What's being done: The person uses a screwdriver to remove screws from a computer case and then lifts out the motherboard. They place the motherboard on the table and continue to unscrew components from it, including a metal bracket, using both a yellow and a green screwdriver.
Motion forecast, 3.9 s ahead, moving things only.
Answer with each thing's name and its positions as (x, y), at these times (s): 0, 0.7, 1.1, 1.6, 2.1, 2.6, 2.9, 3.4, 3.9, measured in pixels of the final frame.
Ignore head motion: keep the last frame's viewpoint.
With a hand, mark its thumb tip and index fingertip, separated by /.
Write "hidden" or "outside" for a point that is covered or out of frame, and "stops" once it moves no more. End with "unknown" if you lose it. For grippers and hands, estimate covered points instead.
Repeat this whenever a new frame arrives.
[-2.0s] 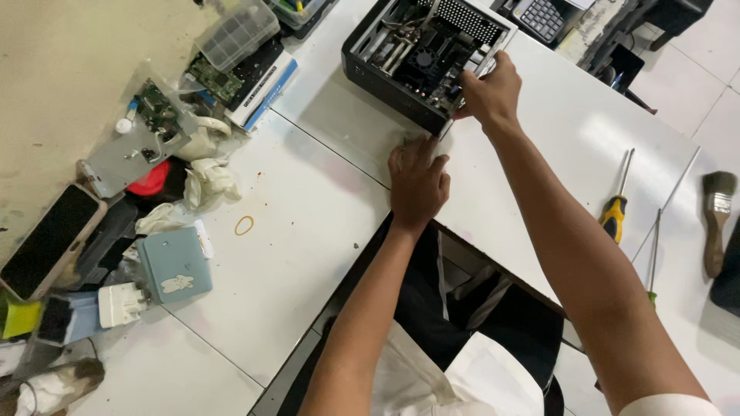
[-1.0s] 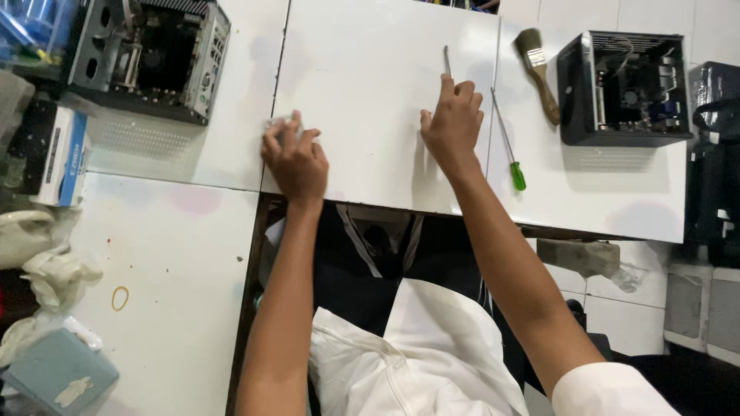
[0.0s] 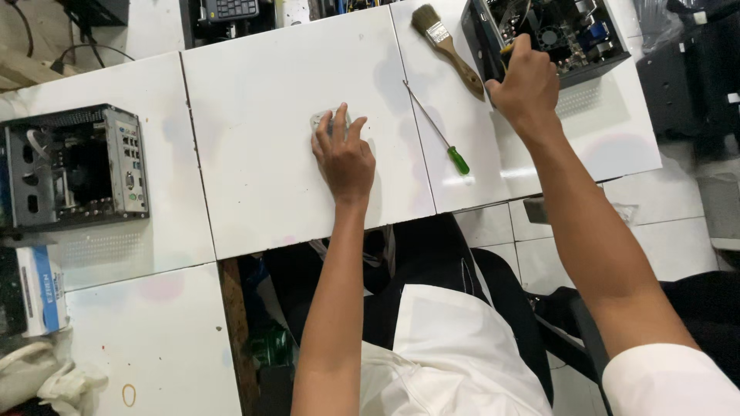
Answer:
open black computer case with fan and blue port: (549, 35) (409, 72) (291, 144) (286, 164) (293, 165) (306, 176) stops
yellow and black screwdriver: (508, 51) (410, 123) (347, 213) (350, 216) (367, 110) (323, 109) (318, 108) (306, 108) (306, 98)
small clear screw container: (327, 122) (221, 152) (221, 158) (221, 157) (208, 161) stops
left hand: (348, 140)/(363, 120) (249, 161)/(246, 139) (240, 161)/(221, 145) (240, 161)/(222, 147) (335, 147)/(312, 110) (357, 171)/(322, 133) (355, 169)/(320, 136) (356, 169)/(323, 138) (350, 165)/(324, 137)
right hand: (488, 83)/(515, 59) (420, 143)/(422, 116) (362, 201)/(354, 196) (358, 212)/(356, 200) (409, 120)/(391, 79) (353, 106)/(358, 78) (344, 93)/(351, 84) (338, 104)/(329, 68) (341, 68)/(338, 38)

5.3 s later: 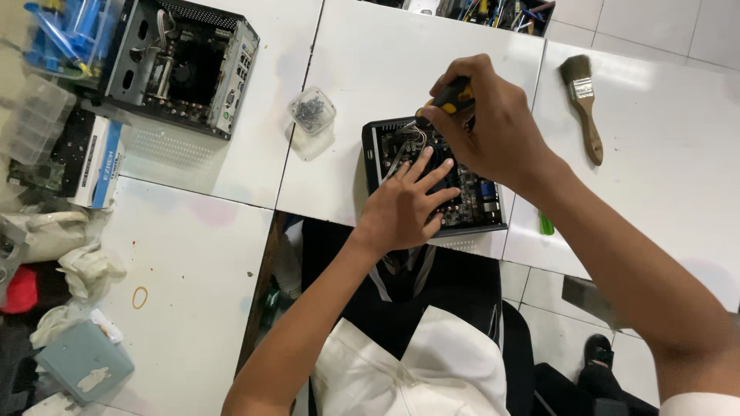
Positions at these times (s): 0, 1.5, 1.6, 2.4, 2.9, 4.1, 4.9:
yellow and black screwdriver: (437, 109) (398, 110) (403, 109) (402, 108) (402, 104) (398, 108) (407, 109)
right hand: (426, 111)/(447, 85) (417, 98)/(396, 110) (398, 101)/(411, 96) (428, 99)/(395, 114) (381, 123)/(407, 98) (411, 107)/(395, 93) (395, 85)/(441, 90)

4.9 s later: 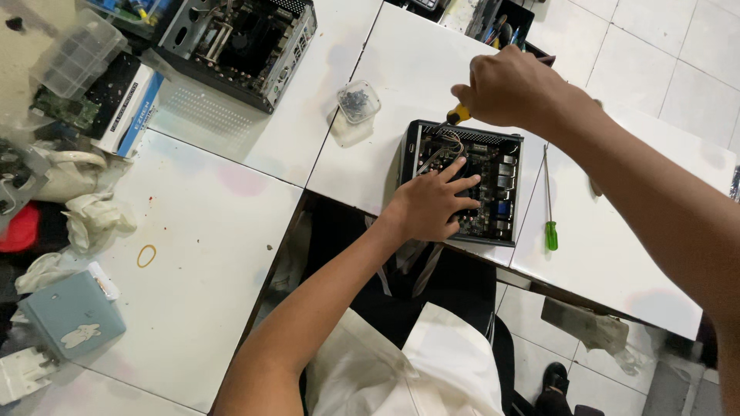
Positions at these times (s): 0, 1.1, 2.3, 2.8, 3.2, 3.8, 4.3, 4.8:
right hand: (454, 89)/(493, 102) (465, 121)/(451, 102) (441, 87)/(475, 101) (470, 108)/(457, 104) (454, 115)/(445, 93) (457, 100)/(459, 101) (471, 95)/(469, 106) (463, 109)/(462, 98)

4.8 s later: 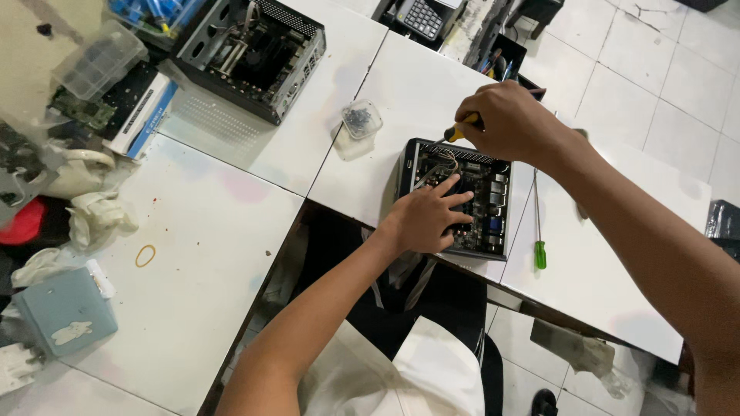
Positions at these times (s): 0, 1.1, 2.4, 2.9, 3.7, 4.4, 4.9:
open black computer case with fan and blue port: (453, 199) (455, 205) (468, 194) stops
yellow and black screwdriver: (457, 132) (499, 115) (503, 166) (472, 141) (463, 136) (441, 130) (447, 136)
small dark screw: hidden (417, 151) hidden (388, 155) stops
left hand: (451, 231)/(471, 219) (440, 147)/(436, 132) (426, 164)/(416, 141) (458, 218)/(442, 181) (454, 218)/(440, 184) stops
right hand: (458, 130)/(457, 120) (521, 104)/(514, 102) (510, 168)/(515, 159) (474, 136)/(477, 128) (462, 131)/(465, 123) (452, 121)/(450, 124) (474, 139)/(424, 110)

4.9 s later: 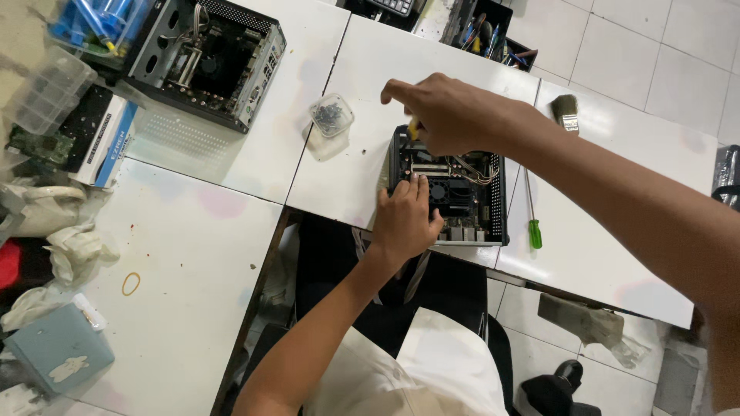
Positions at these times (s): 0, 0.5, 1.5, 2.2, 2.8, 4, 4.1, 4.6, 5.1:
yellow and black screwdriver: (414, 128) (423, 132) (441, 116) (439, 141) (436, 131) (437, 137) (440, 134) (442, 130) (446, 120)
right hand: (442, 128)/(387, 103) (439, 143)/(425, 120) (424, 132)/(444, 112) (428, 120)/(450, 130) (422, 108)/(457, 117) (423, 112)/(451, 126) (445, 134)/(445, 125) (442, 115)/(445, 109) (430, 137)/(449, 114)

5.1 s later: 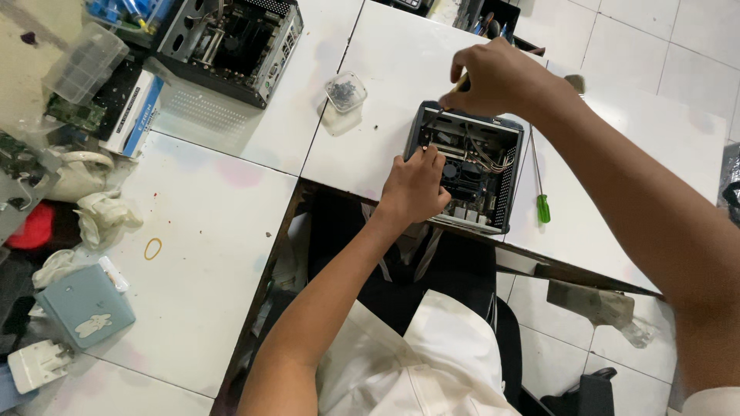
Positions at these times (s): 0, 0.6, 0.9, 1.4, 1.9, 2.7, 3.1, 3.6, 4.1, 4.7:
yellow and black screwdriver: (456, 90) (458, 99) (462, 98) (463, 99) (462, 98) (482, 88) (480, 88) (492, 82) (526, 77) (556, 142)
small dark screw: hidden hidden hidden hidden hidden (431, 121) (425, 122) (364, 125) (374, 127) (377, 123)
left hand: (444, 188)/(437, 157) (443, 188)/(437, 161) (443, 187)/(438, 158) (442, 187)/(437, 162) (442, 188)/(437, 160) (442, 178)/(448, 167) (430, 137)/(417, 107) (365, 129)/(363, 118) stops
right hand: (440, 106)/(459, 85) (481, 90)/(457, 103) (483, 87)/(463, 104) (477, 91)/(465, 105) (474, 93)/(462, 102) (498, 84)/(487, 86) (498, 86)/(487, 85) (505, 85)/(502, 81) (539, 79)/(548, 65) (562, 149)/(569, 148)

